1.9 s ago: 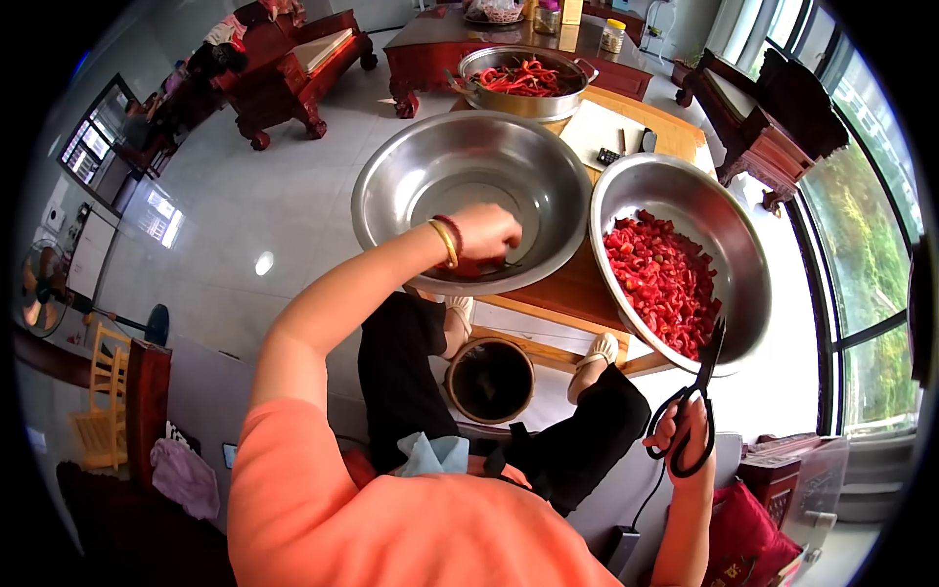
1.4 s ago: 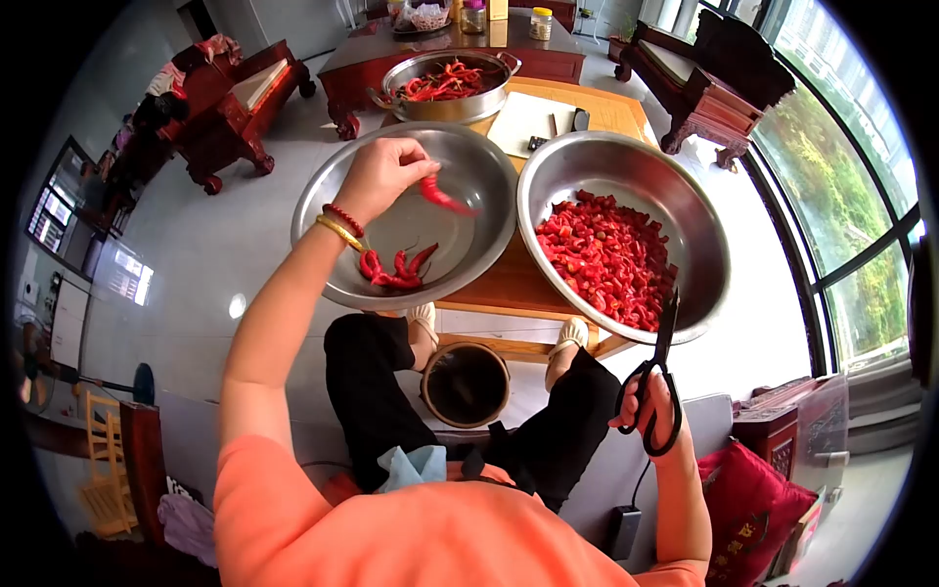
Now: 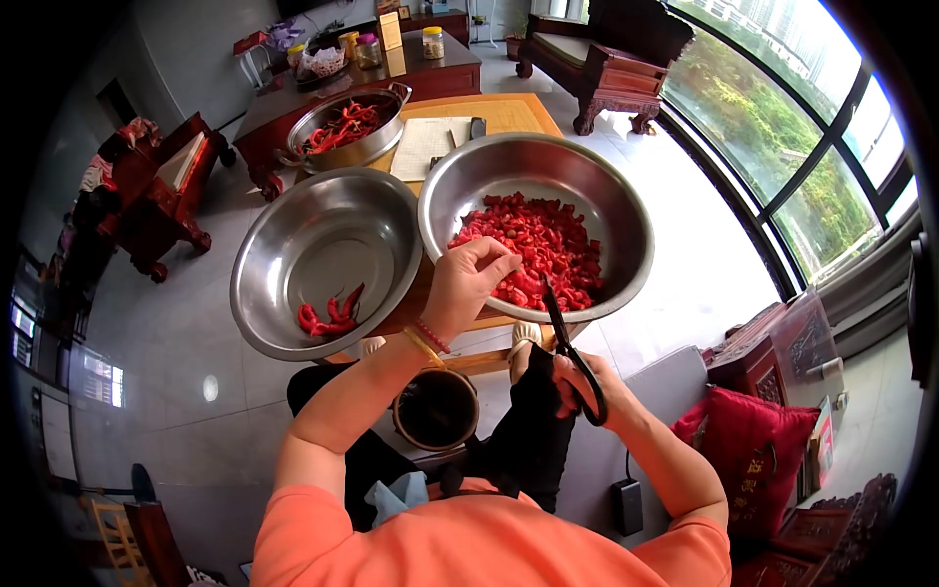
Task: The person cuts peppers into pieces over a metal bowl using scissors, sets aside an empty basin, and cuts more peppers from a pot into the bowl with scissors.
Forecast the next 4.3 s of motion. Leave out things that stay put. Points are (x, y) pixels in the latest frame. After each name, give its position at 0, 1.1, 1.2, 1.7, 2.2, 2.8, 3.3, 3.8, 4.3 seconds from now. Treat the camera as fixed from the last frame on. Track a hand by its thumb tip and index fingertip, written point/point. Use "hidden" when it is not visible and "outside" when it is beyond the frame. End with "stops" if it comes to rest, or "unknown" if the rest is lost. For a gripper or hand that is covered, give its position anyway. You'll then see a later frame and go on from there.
black scissors: (565, 348) (563, 352) (556, 353) (563, 347) (557, 352) (571, 337) (577, 328) (586, 325) (564, 339)
red chili pepper: (528, 271) (537, 271) (540, 273) (546, 280) (541, 278) hidden hidden hidden hidden
red chili pepper: (333, 310) (333, 310) (333, 310) (333, 310) (333, 310) (333, 310) (333, 310) (336, 311) (382, 242)
left hand: (518, 259)/(514, 265) (515, 256)/(512, 258) (521, 259)/(519, 262) (533, 279)/(529, 274) (532, 283)/(527, 277) (520, 300)/(517, 294) (406, 365)/(406, 359) (335, 290)/(337, 281) (356, 233)/(353, 233)
right hand: (556, 353)/(557, 380) (561, 357)/(549, 388) (553, 364)/(541, 390) (558, 350)/(552, 382) (554, 359)/(543, 389) (572, 335)/(559, 371) (586, 331)/(564, 365) (595, 331)/(571, 362) (557, 347)/(546, 369)

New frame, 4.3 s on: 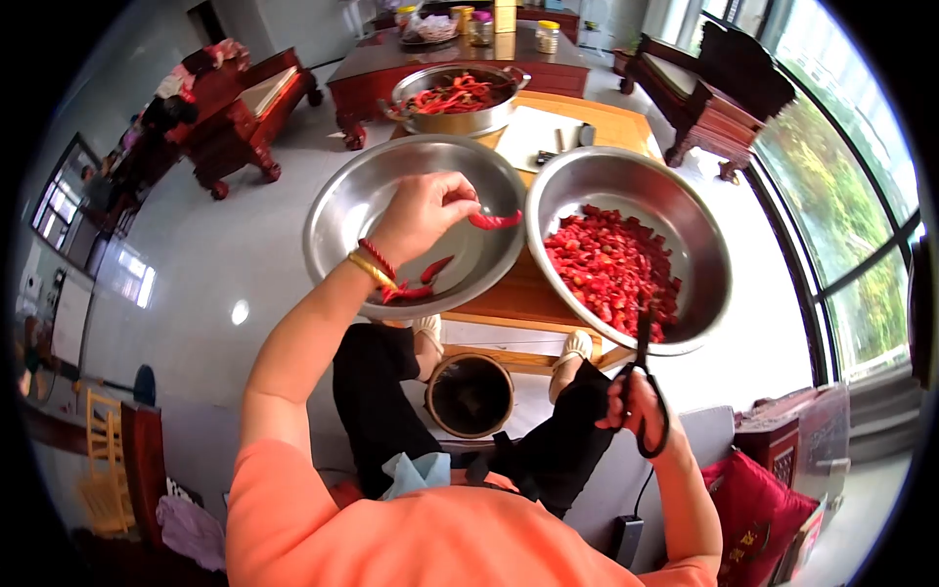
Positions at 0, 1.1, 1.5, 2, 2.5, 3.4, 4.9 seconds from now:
black scissors: (641, 367) (649, 370) (653, 375) (646, 374) (638, 377) (638, 377) (669, 369)
red chili pepper: (496, 222) (645, 307) (641, 301) (648, 310) (634, 302) (638, 308) hidden
left hand: (475, 205)/(470, 204) (633, 296)/(630, 295) (631, 288)/(627, 285) (636, 301)/(637, 300) (631, 289)/(627, 289) (637, 306)/(637, 302) (419, 273)/(414, 267)
right hand: (633, 373)/(616, 391) (637, 382)/(625, 398) (647, 380)/(635, 409) (642, 380)/(626, 404) (636, 385)/(616, 410) (630, 384)/(615, 405) (666, 377)/(648, 402)

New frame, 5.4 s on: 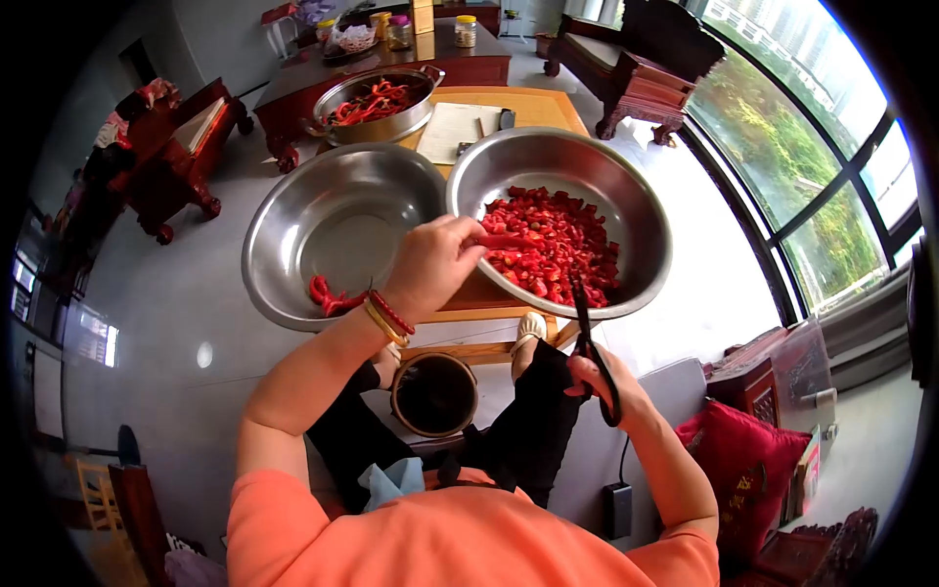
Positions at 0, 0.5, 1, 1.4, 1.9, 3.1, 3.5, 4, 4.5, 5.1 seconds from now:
black scissors: (585, 342) (593, 348) (597, 343) (592, 344) (585, 347) (593, 344) (610, 344) (587, 345) (577, 345) (572, 334)
red chili pepper: (503, 242) (558, 260) (566, 266) (573, 282) (572, 289) (575, 279) hidden hidden hidden hidden
red chili pepper: (346, 304) (346, 304) (346, 304) (346, 304) (346, 304) (346, 304) (355, 290) (366, 271) (380, 250) (526, 251)
left hand: (480, 247)/(479, 235) (529, 266)/(526, 256) (540, 272)/(534, 265) (557, 291)/(550, 286) (561, 292)/(553, 287) (567, 277)/(559, 271) (438, 201)/(440, 196) (360, 293)/(369, 289) (363, 223)/(370, 222) (506, 237)/(513, 234)
right hand: (576, 356)/(574, 369) (579, 362)/(580, 371) (588, 353)/(580, 376) (585, 354)/(576, 375) (576, 362)/(567, 376) (581, 350)/(578, 373) (598, 363)/(592, 373) (582, 373)/(577, 372) (574, 369)/(564, 371) (576, 355)/(555, 368)

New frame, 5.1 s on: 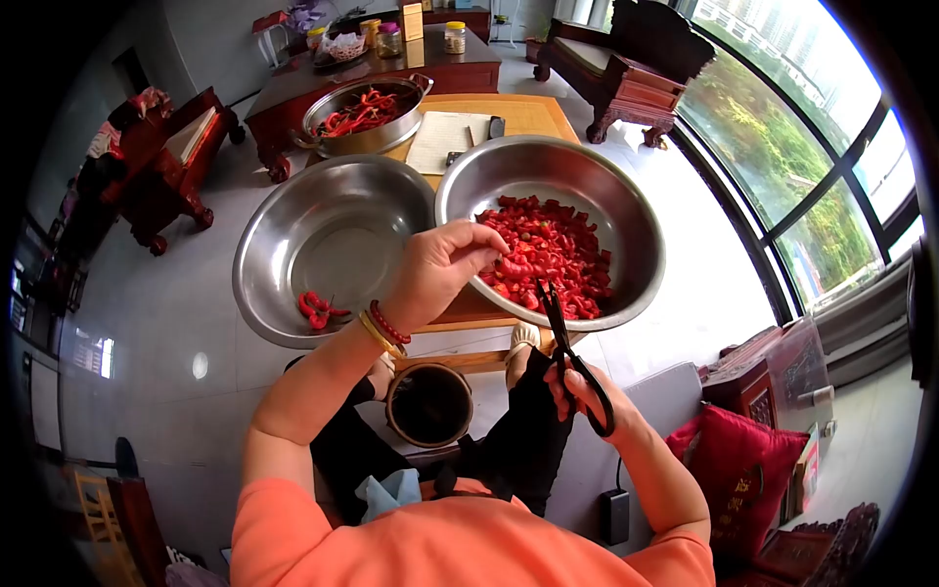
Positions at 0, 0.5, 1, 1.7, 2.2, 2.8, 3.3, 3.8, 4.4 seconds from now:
black scissors: (563, 348) (592, 343) (582, 351) (579, 350) (569, 355) (575, 358) (574, 354) (576, 360) (586, 354)
red chili pepper: (514, 269) (554, 273) (572, 287) (572, 284) (565, 295) (567, 294) (562, 295) (568, 305) hidden
left hand: (494, 253)/(501, 250) (519, 256)/(525, 251) (541, 271)/(548, 267) (547, 273)/(552, 265) (549, 281)/(548, 272) (552, 288)/(553, 282) (542, 285)/(546, 279) (542, 310)/(559, 305) (537, 300)/(544, 293)
right hand: (567, 369)/(547, 381) (593, 355)/(577, 381) (581, 360)/(566, 385) (577, 358)/(565, 386) (570, 363)/(555, 388) (571, 364)/(562, 391) (572, 362)/(561, 392) (572, 371)/(562, 394) (585, 362)/(578, 391)

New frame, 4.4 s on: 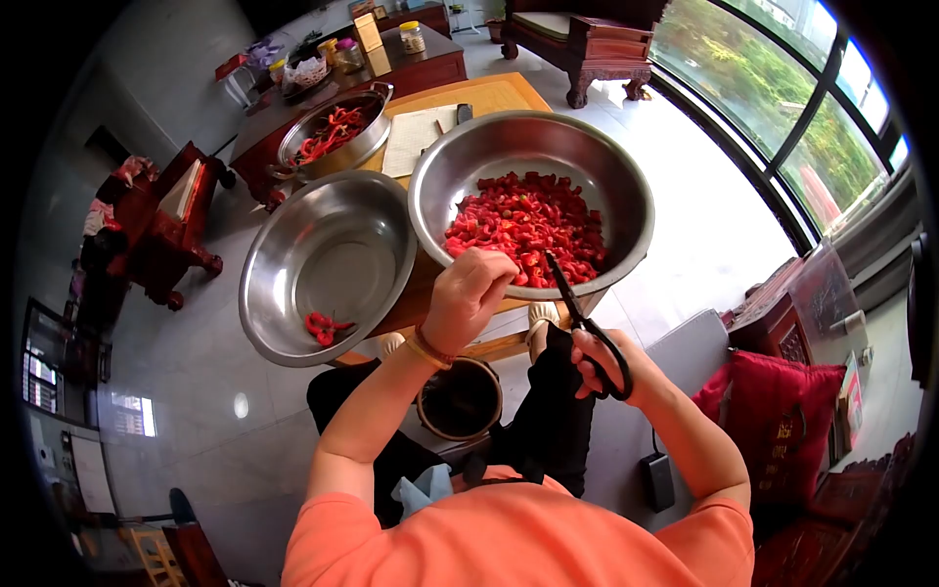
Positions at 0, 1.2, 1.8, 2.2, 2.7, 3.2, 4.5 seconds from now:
black scissors: (578, 320) (591, 310) (553, 327) (570, 309) (595, 312) (590, 314) (581, 324)
red chili pepper: (332, 324) (330, 312) (436, 242) (518, 202) (489, 237) (537, 245) (536, 270)
left hand: (510, 274)/(513, 266) (306, 320)/(306, 313) (406, 258)/(408, 250) (478, 230)/(481, 220) (448, 228)/(445, 231) (477, 249)/(478, 245) (510, 269)/(512, 262)
right hand: (576, 329)/(578, 360) (602, 320)/(587, 352) (548, 352)/(551, 360) (565, 325)/(564, 347) (589, 325)/(583, 348) (581, 332)/(585, 351) (575, 339)/(572, 356)

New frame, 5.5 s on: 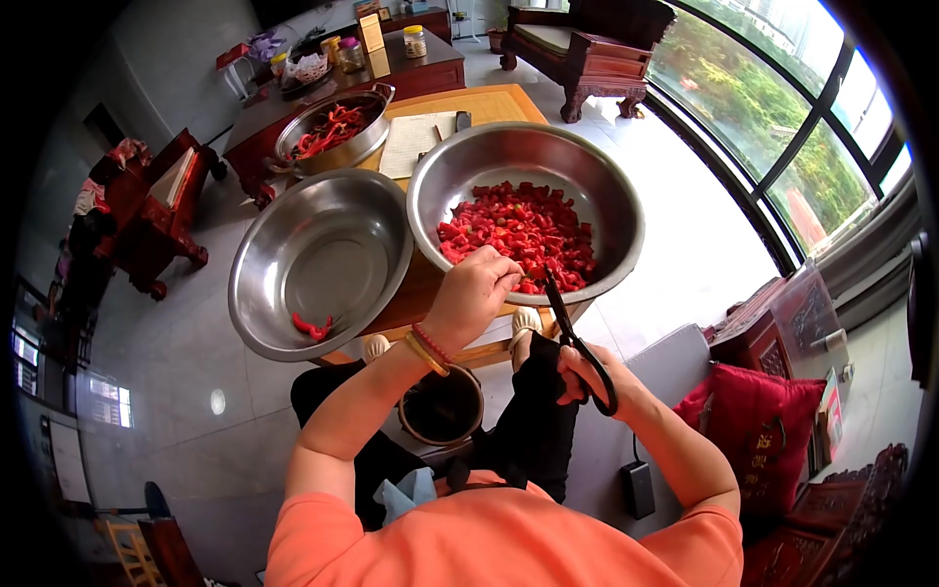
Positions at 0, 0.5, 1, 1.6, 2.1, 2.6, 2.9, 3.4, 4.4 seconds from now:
black scissors: (569, 335) (569, 335) (571, 339) (567, 335) (581, 326) (575, 314) (584, 311) (545, 330) (578, 317)
red chili pepper: (320, 333) (320, 333) (320, 333) (320, 333) (320, 333) (320, 333) (331, 309) (362, 249) (559, 224)
left hand: (516, 276)/(515, 272) (519, 282)/(518, 279) (516, 267)/(511, 269) (522, 277)/(520, 272) (457, 386)/(455, 382) (324, 316)/(328, 310) (336, 314)/(335, 312) (357, 240)/(351, 244) (531, 239)/(535, 233)
right hand: (563, 347)/(562, 372) (567, 341)/(565, 374) (564, 355)/(565, 378) (562, 342)/(565, 372) (585, 330)/(576, 364) (584, 321)/(570, 353) (593, 319)/(578, 350) (549, 339)/(538, 367) (577, 334)/(575, 361)

